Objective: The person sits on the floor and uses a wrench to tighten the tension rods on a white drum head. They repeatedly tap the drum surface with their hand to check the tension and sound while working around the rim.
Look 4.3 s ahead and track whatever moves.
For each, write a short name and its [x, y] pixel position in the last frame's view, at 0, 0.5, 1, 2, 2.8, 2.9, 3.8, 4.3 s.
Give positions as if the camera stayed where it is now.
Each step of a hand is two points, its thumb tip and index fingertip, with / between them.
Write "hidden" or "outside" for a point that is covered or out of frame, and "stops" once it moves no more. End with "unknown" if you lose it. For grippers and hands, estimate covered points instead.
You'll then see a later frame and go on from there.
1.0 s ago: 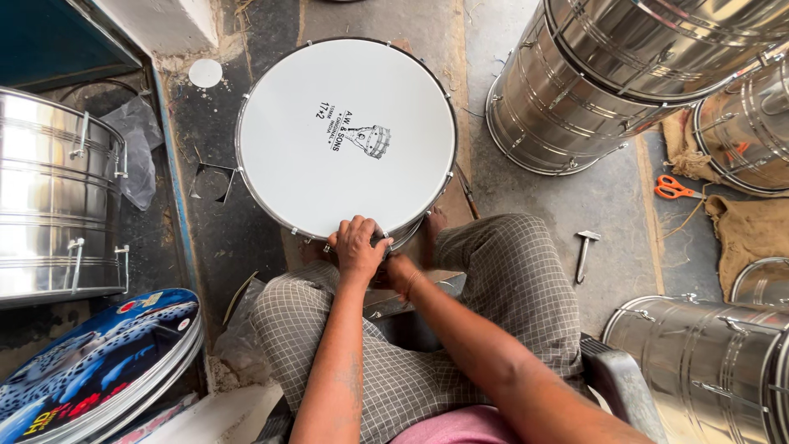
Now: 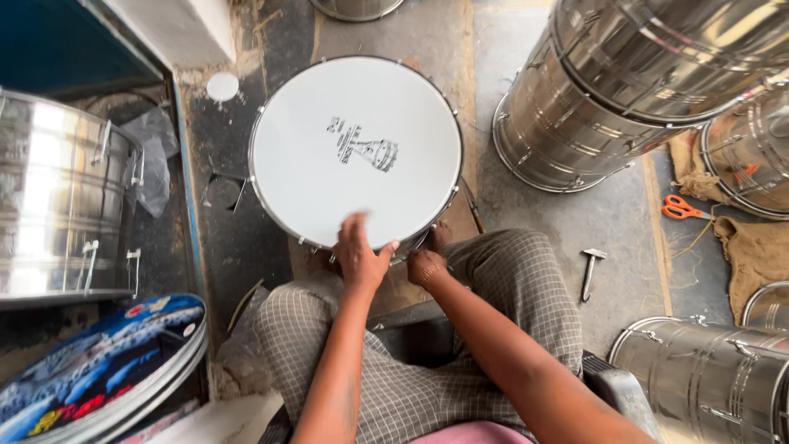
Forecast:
steel drum with white printed head: [355, 153] [355, 166] [364, 167] [353, 152] [351, 143] [352, 151] [363, 166] [365, 164]
small metal wrench: [413, 252] [415, 280] [417, 318] hidden hidden hidden hidden hidden
left hand: [395, 241]/[367, 216] [415, 246]/[378, 212] [406, 253]/[359, 215] [404, 251]/[375, 213] [413, 245]/[408, 196] [409, 245]/[412, 200] [389, 217]/[360, 190] [304, 219]/[296, 224]
right hand: [414, 268]/[415, 262] [419, 355]/[411, 348] [441, 237]/[444, 233] [447, 186]/[458, 175] [399, 268]/[402, 271] [396, 270]/[400, 273] [416, 282]/[419, 279] [424, 345]/[422, 338]

